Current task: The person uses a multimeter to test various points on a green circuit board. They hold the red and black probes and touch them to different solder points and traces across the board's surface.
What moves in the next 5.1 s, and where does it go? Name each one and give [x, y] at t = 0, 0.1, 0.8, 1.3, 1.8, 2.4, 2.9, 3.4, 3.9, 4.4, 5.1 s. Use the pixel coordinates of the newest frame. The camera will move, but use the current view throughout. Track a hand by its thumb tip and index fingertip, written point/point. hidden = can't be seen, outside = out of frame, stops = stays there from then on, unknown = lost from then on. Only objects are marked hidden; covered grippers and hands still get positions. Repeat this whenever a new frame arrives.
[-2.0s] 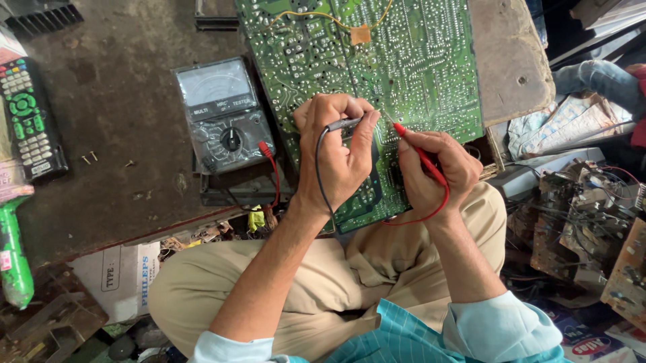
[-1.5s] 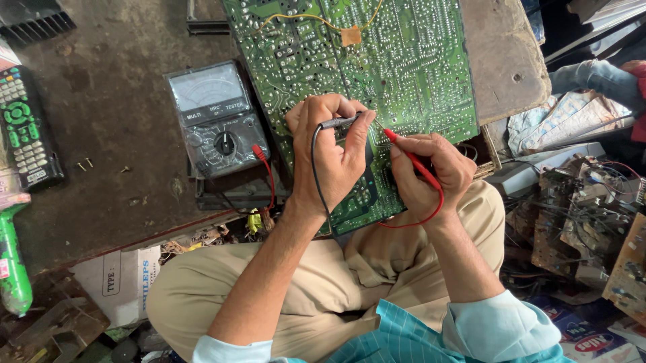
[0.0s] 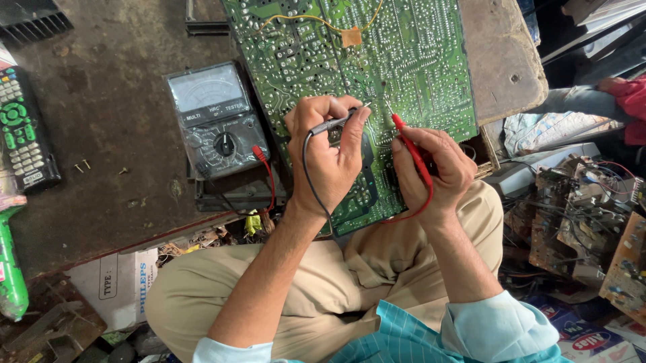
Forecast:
red multimeter probe: [411, 145] [409, 144] [426, 150] [430, 151] [431, 146] [396, 109] [387, 109] [383, 115] [374, 117] [375, 115] [380, 113]
black multimeter probe: [332, 123] [330, 123] [297, 94] [312, 98] [309, 99] [300, 103] [304, 108] [310, 105] stops
left hand: [366, 109]/[343, 114] [363, 110]/[340, 112] [321, 75]/[303, 66] [335, 73]/[321, 67] [332, 76]/[317, 75] [324, 80]/[310, 77] [321, 88]/[309, 79] [325, 90]/[310, 76] [325, 90]/[307, 74] stops
right hand: [399, 141]/[408, 130] [400, 141]/[407, 129] [416, 142]/[423, 133] [421, 141]/[429, 132] [419, 136]/[426, 125] [386, 105]/[391, 92] [378, 107]/[381, 94] [370, 109]/[376, 98] [363, 109]/[366, 99] stops

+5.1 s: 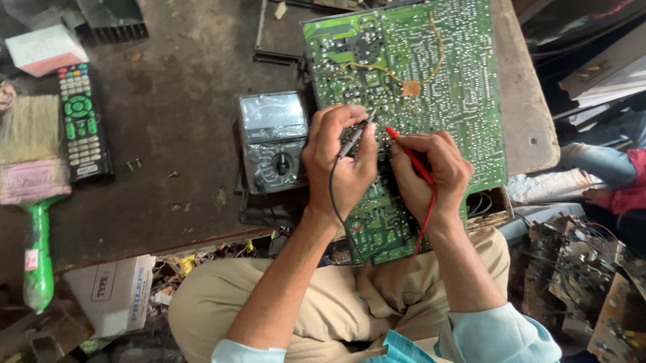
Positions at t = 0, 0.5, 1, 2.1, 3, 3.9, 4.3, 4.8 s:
black multimeter probe: [353, 138] [354, 145] [357, 147] [361, 149] [363, 145] [342, 139] [349, 141] [348, 142]
left hand: [367, 125]/[358, 109] [369, 132]/[356, 117] [370, 135]/[360, 120] [374, 133]/[363, 120] [373, 134]/[365, 119] [358, 123]/[339, 114] [363, 126]/[345, 114] [363, 125]/[344, 114]
right hand: [398, 146]/[402, 140] [406, 144]/[417, 138] [403, 145]/[409, 133] [403, 143]/[408, 130] [398, 145]/[400, 132] stops

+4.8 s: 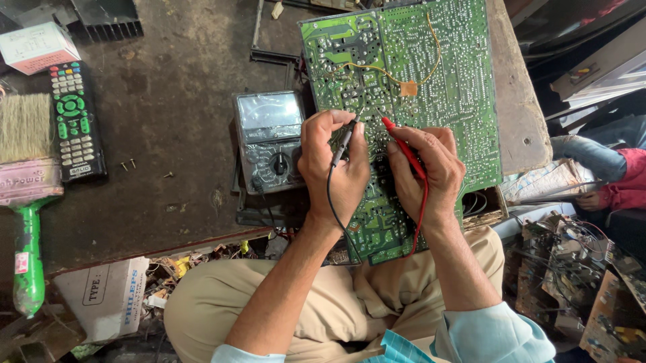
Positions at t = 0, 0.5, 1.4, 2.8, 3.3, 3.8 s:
left hand: [359, 126]/[341, 114] [359, 124]/[342, 114] [367, 123]/[352, 114] [365, 124]/[361, 107] stops

